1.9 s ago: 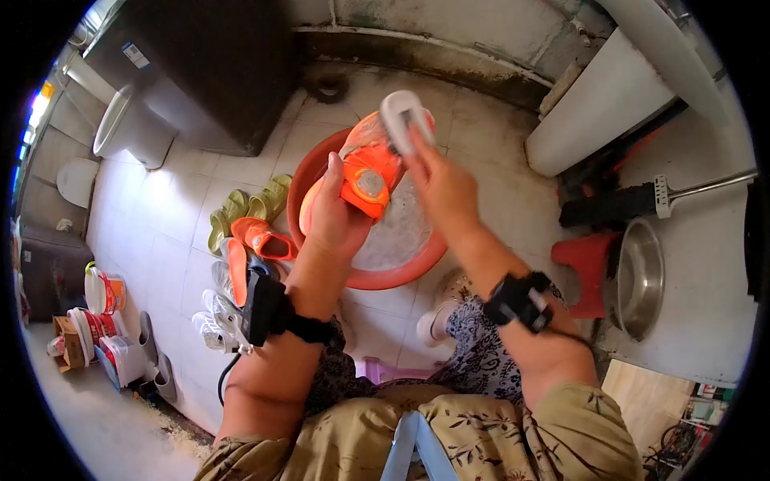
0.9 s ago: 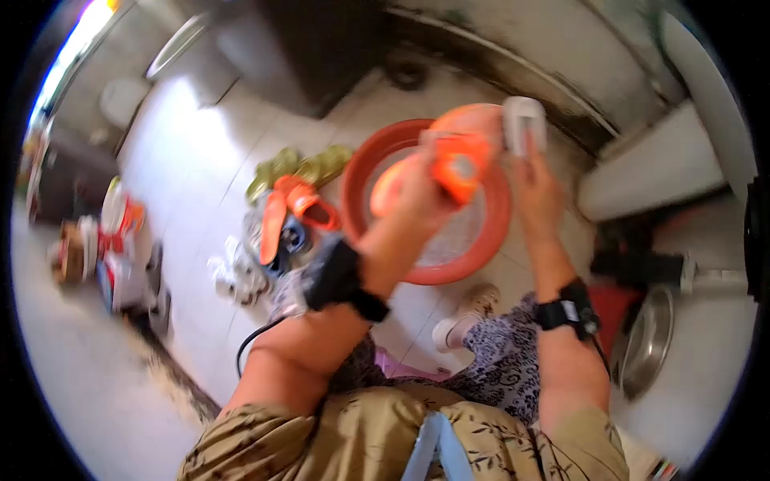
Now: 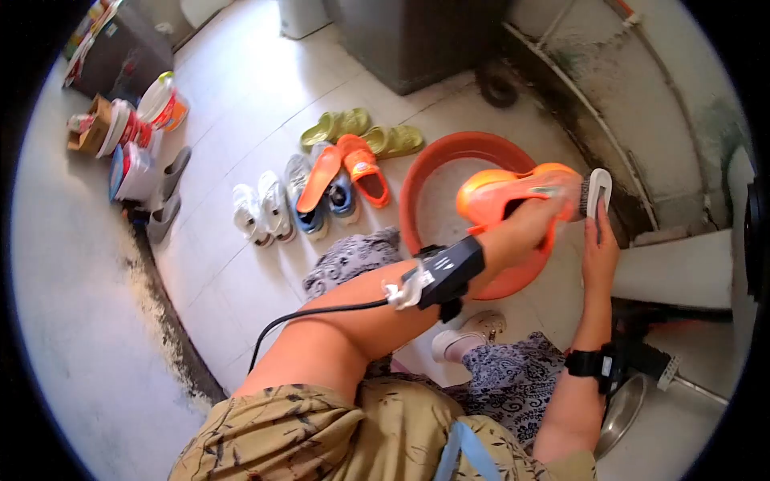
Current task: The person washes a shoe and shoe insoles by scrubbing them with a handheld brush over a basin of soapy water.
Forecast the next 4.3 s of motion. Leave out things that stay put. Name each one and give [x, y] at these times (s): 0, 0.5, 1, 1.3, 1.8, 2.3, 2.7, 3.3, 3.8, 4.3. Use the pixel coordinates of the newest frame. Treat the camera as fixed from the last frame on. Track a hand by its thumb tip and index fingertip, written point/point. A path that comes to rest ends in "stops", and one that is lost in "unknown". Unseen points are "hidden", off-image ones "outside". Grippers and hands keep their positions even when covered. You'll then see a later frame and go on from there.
orange sneaker: [520, 196] [571, 214] [580, 221] [571, 218] [548, 204] [546, 215] [553, 224] [547, 179] [553, 182] [589, 168]
white scrub brush: [598, 200] [631, 224] [630, 220] [628, 212] [580, 200] [587, 186] [597, 189] [570, 213] [544, 273] [566, 272]
left hand: [547, 192]/[552, 202] [535, 161]/[566, 191] [578, 217]/[579, 217] [567, 230]/[567, 216] [549, 186]/[559, 182] [548, 214]/[557, 186] [550, 235]/[569, 199] [535, 139]/[553, 139] [545, 142]/[567, 145] [572, 179]/[578, 176]
right hand: [586, 214]/[594, 195] [623, 218]/[631, 212] [622, 215]/[632, 211] [620, 212]/[631, 206] [559, 227]/[577, 200] [569, 214]/[582, 193] [583, 210]/[593, 193] [563, 217]/[582, 199] [564, 222]/[532, 223] [603, 226]/[575, 208]

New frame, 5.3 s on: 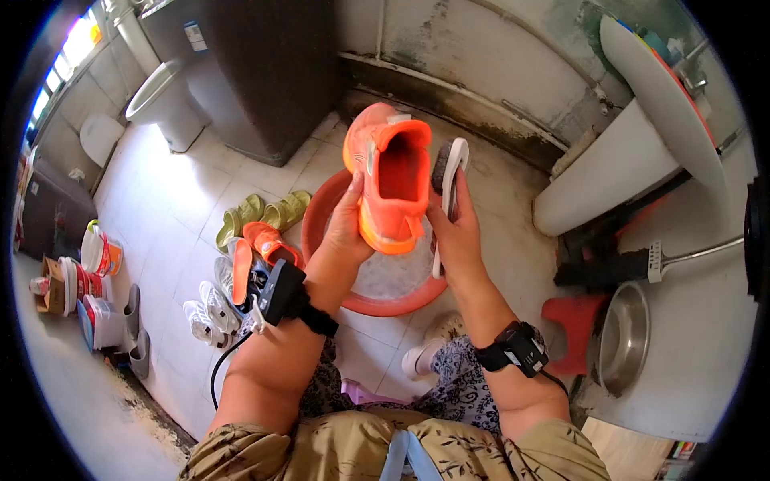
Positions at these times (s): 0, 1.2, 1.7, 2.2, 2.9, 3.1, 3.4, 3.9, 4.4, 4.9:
orange sneaker: [389, 174] [402, 178] [402, 178] [397, 182] [338, 163] [309, 159] [334, 189] [374, 189] [386, 191] [393, 205]
white scrub brush: [449, 186] [444, 217] [445, 212] [450, 215] [469, 217] [476, 220] [488, 215] [489, 209] [469, 210] [450, 160]
orange insole: hidden hidden hidden hidden [411, 213] [416, 204] [436, 188] [446, 186] [428, 225] [367, 139]
left hand: [353, 167]/[384, 160] [390, 181]/[385, 154] [391, 183]/[388, 156] [380, 178]/[385, 164] [311, 154]/[319, 146] [279, 151]/[300, 142] [312, 180]/[333, 178] [355, 175]/[386, 170] [354, 174]/[383, 172] [362, 182]/[382, 181]
right hand: [431, 198]/[450, 162] [426, 212]/[418, 201] [422, 206]/[417, 190] [426, 210]/[422, 197] [447, 224]/[446, 215] [453, 225]/[449, 216] [468, 210]/[461, 201] [463, 208]/[456, 199] [453, 212]/[450, 203] [454, 190]/[460, 156]

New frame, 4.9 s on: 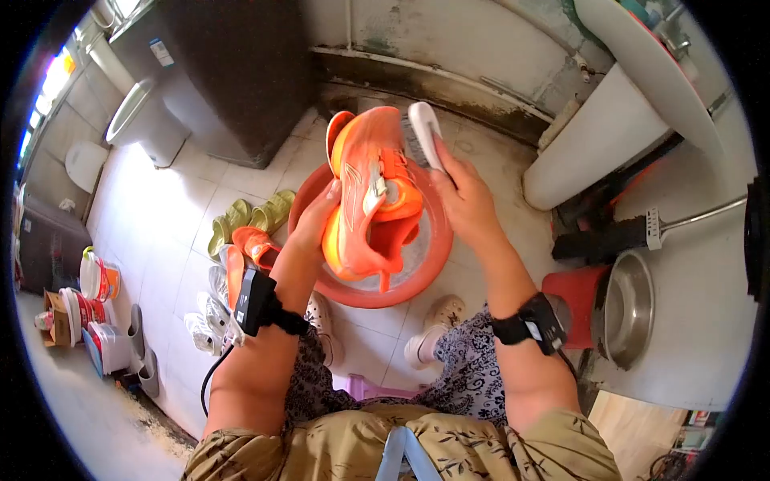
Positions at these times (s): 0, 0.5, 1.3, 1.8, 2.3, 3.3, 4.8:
orange sneaker: [373, 195] [376, 235] [383, 230] [369, 218] [383, 233] [383, 213] [352, 247]
white scrub brush: [427, 142] [397, 178] [406, 169] [392, 183] [401, 168] [445, 186] [439, 192]
orange insole: [339, 130] [419, 253] [412, 247] [408, 242] [412, 248] [421, 199] [402, 192]
left hand: [338, 174]/[360, 170] [344, 195]/[365, 190] [342, 182]/[373, 183] [330, 180]/[364, 183] [342, 185]/[376, 190] [330, 196]/[360, 204] [372, 173]/[388, 168]
right hand: [434, 173]/[438, 137] [409, 202]/[404, 168] [414, 189]/[410, 164] [403, 208]/[396, 179] [409, 191]/[403, 164] [424, 201]/[434, 171] [417, 209]/[416, 184]

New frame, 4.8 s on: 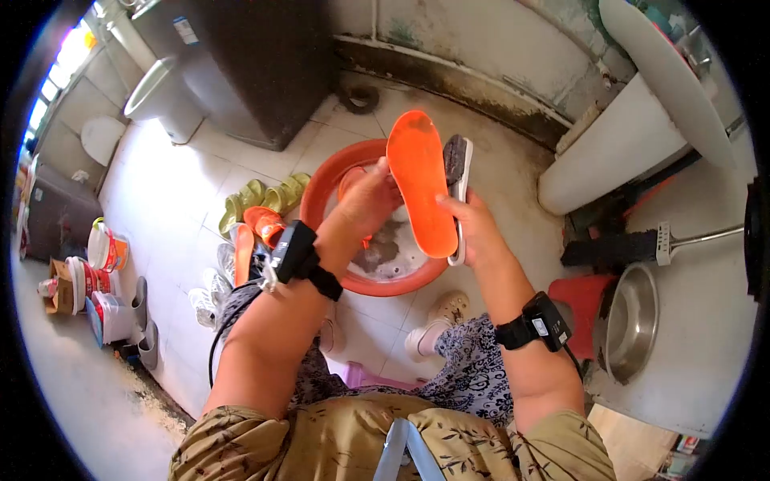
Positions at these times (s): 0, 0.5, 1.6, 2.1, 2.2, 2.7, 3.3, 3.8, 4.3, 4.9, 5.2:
white scrub brush: [457, 186] [393, 181] [411, 152] [384, 172] [368, 194] [386, 170] [390, 166] [367, 191] [378, 189] [381, 184] [402, 153]
orange insole: [421, 183] [390, 205] [395, 223] [376, 217] [362, 212] [386, 223] [380, 219] [360, 216] [363, 212] [375, 216] [392, 213]
left hand: [394, 161]/[410, 158] [355, 139]/[392, 144] [367, 136]/[406, 135] [343, 126]/[383, 121] [338, 126]/[379, 120] [356, 131]/[397, 130] [345, 125]/[380, 124] [338, 125]/[377, 122] [348, 126]/[378, 120] [366, 139]/[393, 134] [376, 144]/[395, 137]
right hand: [435, 200]/[436, 176] [393, 204]/[396, 172] [400, 184]/[404, 153] [381, 210]/[385, 179] [379, 213]/[380, 180] [390, 187]/[395, 158] [384, 202]/[387, 175] [372, 213]/[374, 182] [379, 219]/[382, 186] [386, 200]/[388, 174] [394, 182]/[403, 155]

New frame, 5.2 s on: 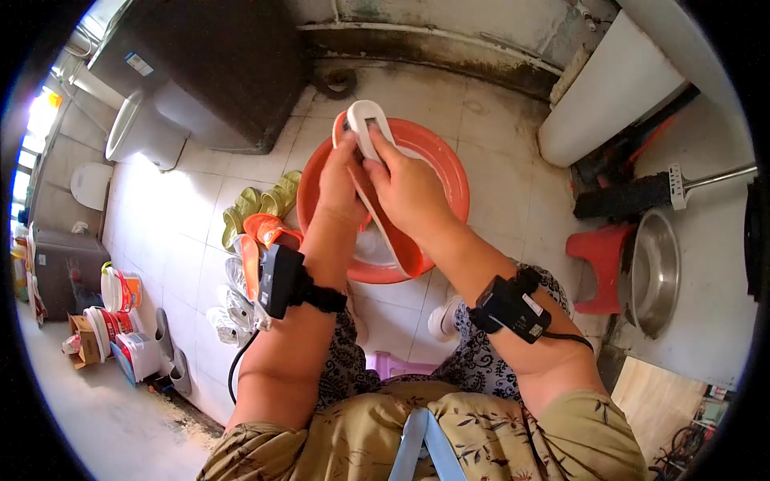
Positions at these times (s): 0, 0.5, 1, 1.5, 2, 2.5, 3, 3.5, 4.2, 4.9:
white scrub brush: [371, 133] [373, 132] [366, 142] [339, 171] [342, 186] [349, 170] [404, 155] [403, 175] [373, 149] [370, 139]
orange insole: [375, 200] [376, 199] [370, 202] [336, 197] [330, 195] [341, 197] [349, 189] [359, 160] [355, 156] [353, 160]
left hand: [340, 130]/[361, 116] [338, 130]/[360, 118] [328, 128]/[352, 117] [300, 125]/[347, 116] [292, 119]/[330, 110] [311, 127]/[337, 115] [295, 121]/[337, 105] [343, 138]/[369, 125] [333, 132]/[365, 130] [327, 135]/[364, 135]
right hand: [368, 167]/[373, 135] [373, 152]/[377, 125] [361, 183]/[364, 153] [348, 195]/[345, 161] [349, 210]/[346, 175] [355, 191]/[354, 163] [392, 162]/[405, 131] [379, 185]/[394, 146] [375, 167]/[378, 136] [366, 178]/[370, 148]

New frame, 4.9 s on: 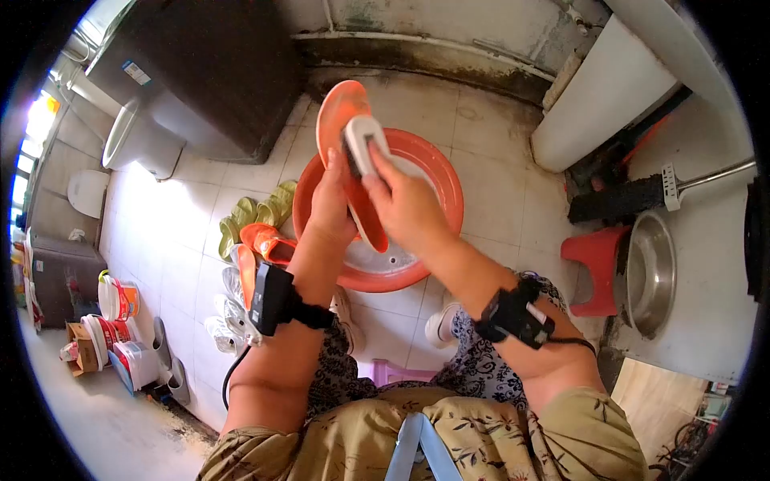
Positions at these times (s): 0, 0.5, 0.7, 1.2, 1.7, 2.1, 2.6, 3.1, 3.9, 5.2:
white scrub brush: [367, 150] [356, 177] [364, 142] [340, 212] [339, 185] [351, 199] [335, 188] [361, 159] [358, 192] [379, 178]
orange insole: [350, 171] [360, 161] [369, 180] [316, 159] [314, 143] [334, 145] [312, 134] [320, 138] [310, 137] [303, 122]
left hand: [324, 145]/[361, 146] [325, 145]/[365, 151] [341, 140]/[373, 141] [291, 141]/[326, 134] [304, 148]/[342, 146] [329, 146]/[362, 148] [293, 147]/[331, 142] [312, 137]/[345, 127] [295, 135]/[322, 129] [310, 143]/[318, 130]
right hand: [364, 189]/[367, 159] [362, 185]/[362, 161] [364, 165]/[366, 136] [353, 231]/[349, 199] [345, 206]/[344, 179] [360, 211]/[354, 185] [344, 213]/[337, 191] [358, 185]/[358, 147] [364, 234]/[354, 199] [385, 209]/[373, 174]

